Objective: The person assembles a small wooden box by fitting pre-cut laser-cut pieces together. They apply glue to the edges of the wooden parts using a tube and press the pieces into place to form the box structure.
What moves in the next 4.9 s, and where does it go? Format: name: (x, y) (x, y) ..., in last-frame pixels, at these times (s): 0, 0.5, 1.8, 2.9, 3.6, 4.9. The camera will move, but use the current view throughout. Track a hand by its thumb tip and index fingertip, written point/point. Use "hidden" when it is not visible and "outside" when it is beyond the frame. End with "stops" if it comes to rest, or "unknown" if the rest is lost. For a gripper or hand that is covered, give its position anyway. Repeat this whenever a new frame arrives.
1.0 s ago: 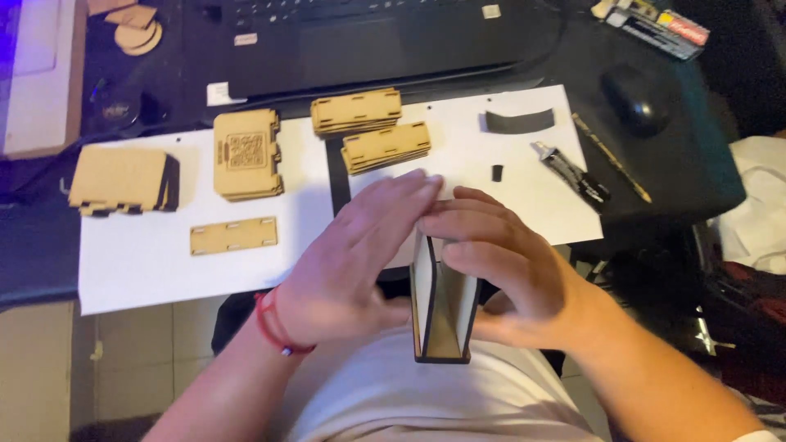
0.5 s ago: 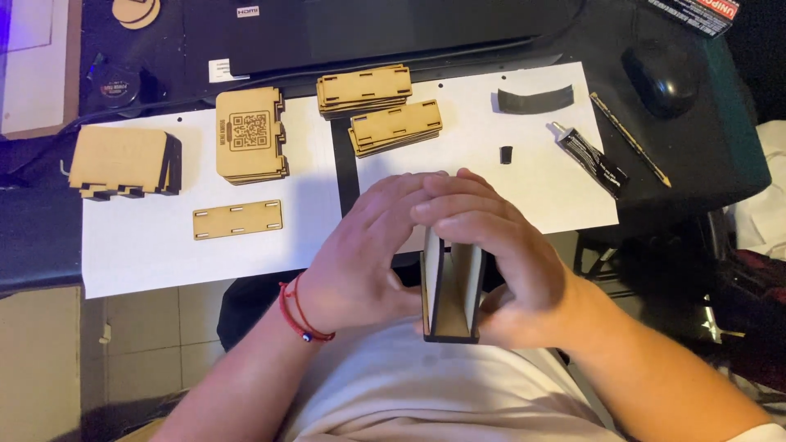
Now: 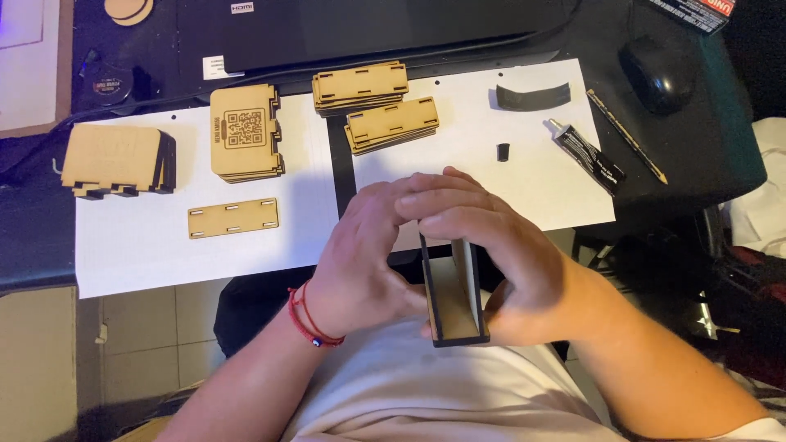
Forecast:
partly assembled wooden box with QR code: (452, 285) (469, 271) (439, 312) (440, 315) (432, 268) (437, 277)
left hand: (461, 308)/(437, 188) (451, 313)/(463, 216) (458, 310)/(431, 222) (455, 301)/(440, 220) (447, 284)/(437, 171) (452, 287)/(440, 188)
right hand: (429, 338)/(426, 228) (483, 299)/(474, 224) (412, 374)/(469, 272) (413, 371)/(466, 285) (423, 316)/(533, 182) (430, 325)/(517, 185)

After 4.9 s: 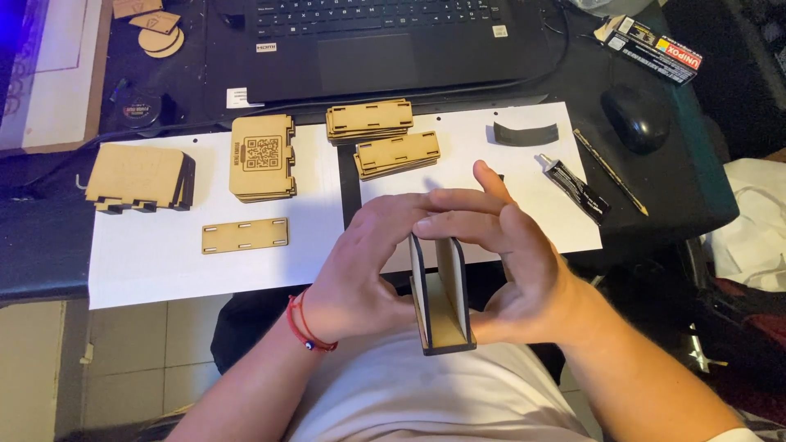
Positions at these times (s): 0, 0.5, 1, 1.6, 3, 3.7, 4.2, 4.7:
partly assembled wooden box with QR code: (441, 292) (442, 293) (443, 290) (445, 305) (431, 198) stops
left hand: (452, 304)/(444, 213) (452, 300)/(442, 218) (447, 292)/(443, 214) (436, 287)/(439, 232) (397, 194)/(406, 190) (411, 230)/(423, 211) (414, 228)/(426, 211) (379, 217)/(397, 204)
right hand: (433, 336)/(512, 211) (431, 336)/(508, 214) (428, 369)/(428, 232) (417, 374)/(424, 267) (464, 215)/(469, 207) (479, 231)/(466, 214) (478, 218)/(469, 217) (492, 203)/(467, 213)

